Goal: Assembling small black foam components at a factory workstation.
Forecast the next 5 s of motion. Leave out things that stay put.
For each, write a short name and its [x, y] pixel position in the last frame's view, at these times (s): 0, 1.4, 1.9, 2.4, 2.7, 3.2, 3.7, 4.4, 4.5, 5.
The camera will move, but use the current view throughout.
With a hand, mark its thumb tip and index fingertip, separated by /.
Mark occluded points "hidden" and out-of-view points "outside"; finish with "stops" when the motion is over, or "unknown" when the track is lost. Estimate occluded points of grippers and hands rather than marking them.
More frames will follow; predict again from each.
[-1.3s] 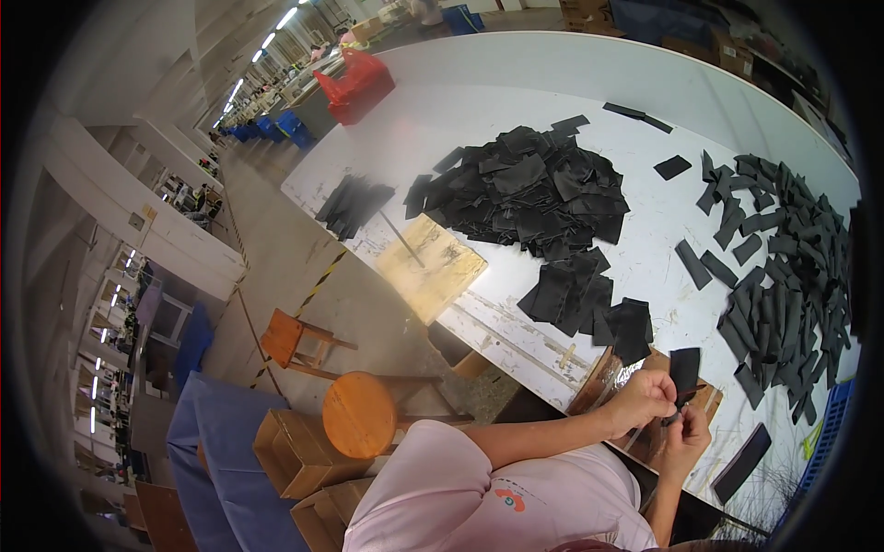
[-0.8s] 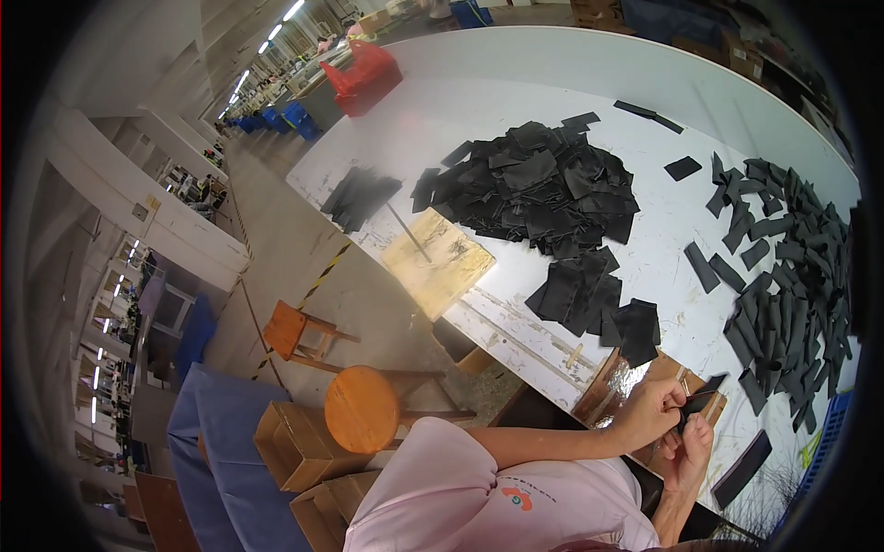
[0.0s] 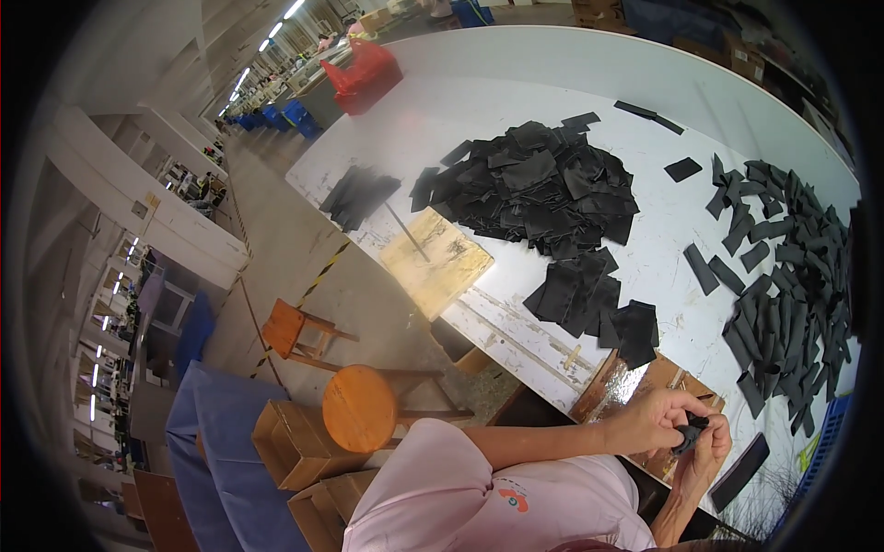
black fabric sleeve piece: [692, 429] [703, 432] [697, 403] [698, 399] [691, 399] [693, 394] [689, 412] [686, 397] [685, 402] [686, 405]
left hand: [680, 443]/[706, 416] [698, 429]/[713, 411] [698, 372]/[715, 376] [698, 375]/[709, 375] [686, 380]/[695, 376] [677, 373]/[686, 365] [676, 404]/[692, 391] [671, 380]/[680, 376] [671, 385]/[681, 383] [672, 391]/[679, 391]
right hand: [708, 429]/[697, 430] [728, 412]/[718, 427] [711, 392]/[703, 398] [708, 393]/[701, 401] [702, 393]/[692, 402] [690, 391]/[683, 387] [687, 393]/[683, 394] [683, 392]/[678, 396] [689, 393]/[682, 397] [690, 399]/[679, 405]

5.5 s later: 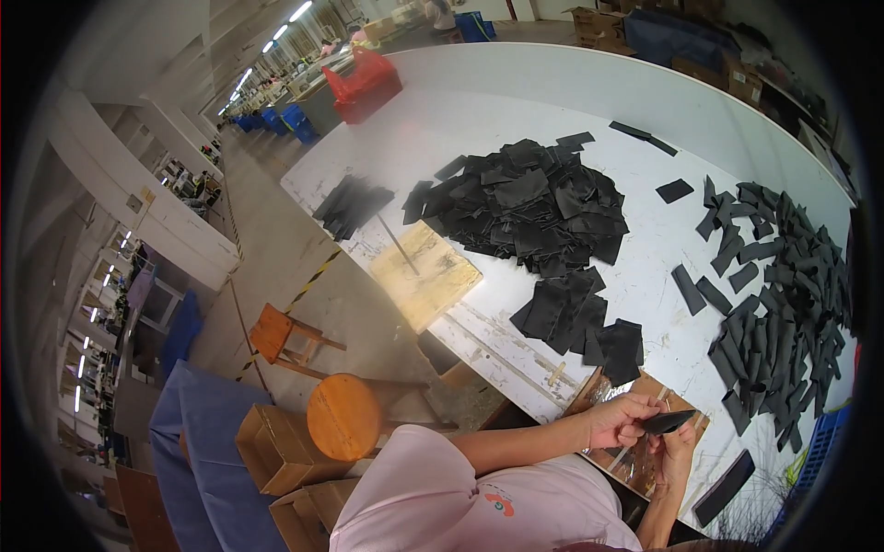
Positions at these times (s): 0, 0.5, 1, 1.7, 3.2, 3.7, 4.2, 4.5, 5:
left hand: [654, 408]/[660, 411] [654, 409]/[658, 414] [654, 410]/[658, 413] [649, 409]/[652, 415] [663, 406]/[669, 400] [669, 421]/[676, 413] [656, 404]/[659, 404] [667, 420]/[672, 414] [666, 435]/[676, 423]
right hand: [672, 417]/[661, 419] [671, 421]/[658, 422] [670, 421]/[656, 414] [671, 420]/[660, 428] [670, 419]/[658, 423] [680, 416]/[673, 420] [665, 433]/[672, 417] [656, 429]/[662, 416] [646, 436]/[650, 426]

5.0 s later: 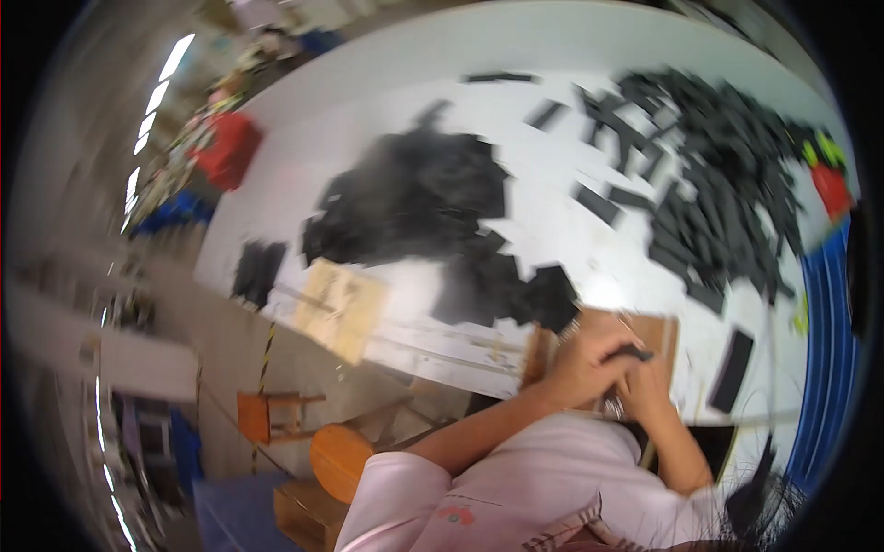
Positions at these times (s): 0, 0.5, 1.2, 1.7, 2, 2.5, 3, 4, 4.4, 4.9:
black fabric sleeve piece: [628, 353] [626, 363] [614, 349] [728, 219] hidden hidden hidden hidden hidden hidden
black fabric sleeve piece: [552, 295] [552, 295] [552, 295] [552, 295] [541, 283] [565, 336] [587, 401] [626, 372] [611, 378] [612, 374]
left hand: [630, 365]/[636, 349] [629, 362]/[634, 355] [588, 341]/[597, 340] [546, 278]/[527, 261] [529, 266]/[522, 262] [510, 342]/[519, 343] [559, 381]/[565, 374] [608, 379]/[612, 376] [611, 373]/[607, 373] [611, 369]/[607, 365]
right hand: [614, 370]/[614, 359] [604, 378]/[611, 365] [612, 375]/[622, 373] [699, 283]/[672, 293] [588, 396]/[587, 393] [563, 359]/[561, 349] [586, 401]/[596, 394] [636, 385]/[645, 364] [606, 407]/[627, 370] [623, 380]/[623, 376]

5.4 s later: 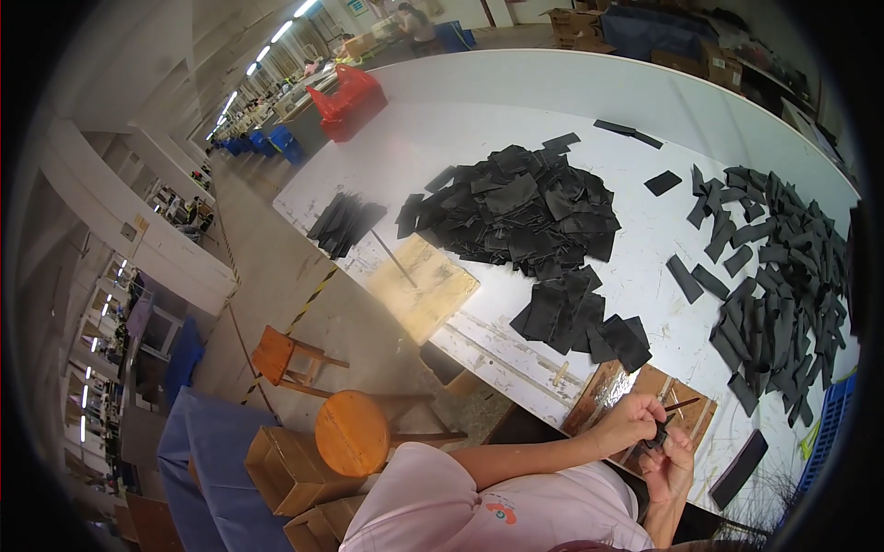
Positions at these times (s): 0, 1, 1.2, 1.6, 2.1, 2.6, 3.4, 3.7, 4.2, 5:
black fabric sleeve piece: [656, 435] [669, 437] [671, 436] [690, 421] [680, 397] [679, 390] [676, 408] [682, 411] [679, 409] [665, 399]
left hand: [654, 434]/[663, 424] [666, 449]/[685, 415] [669, 434]/[683, 416] [690, 407]/[697, 399] [671, 379]/[678, 374] [664, 372]/[669, 367] [660, 398]/[668, 391] [670, 398]/[679, 392] [671, 405]/[685, 387] [668, 411]/[682, 393]
right hand: [672, 436]/[668, 434] [687, 434]/[685, 438] [687, 429]/[687, 435] [711, 404]/[707, 417] [690, 389]/[683, 401] [680, 387]/[674, 394] [674, 400]/[674, 404] [681, 398]/[683, 405] [682, 396]/[679, 404] [664, 430]/[672, 421]

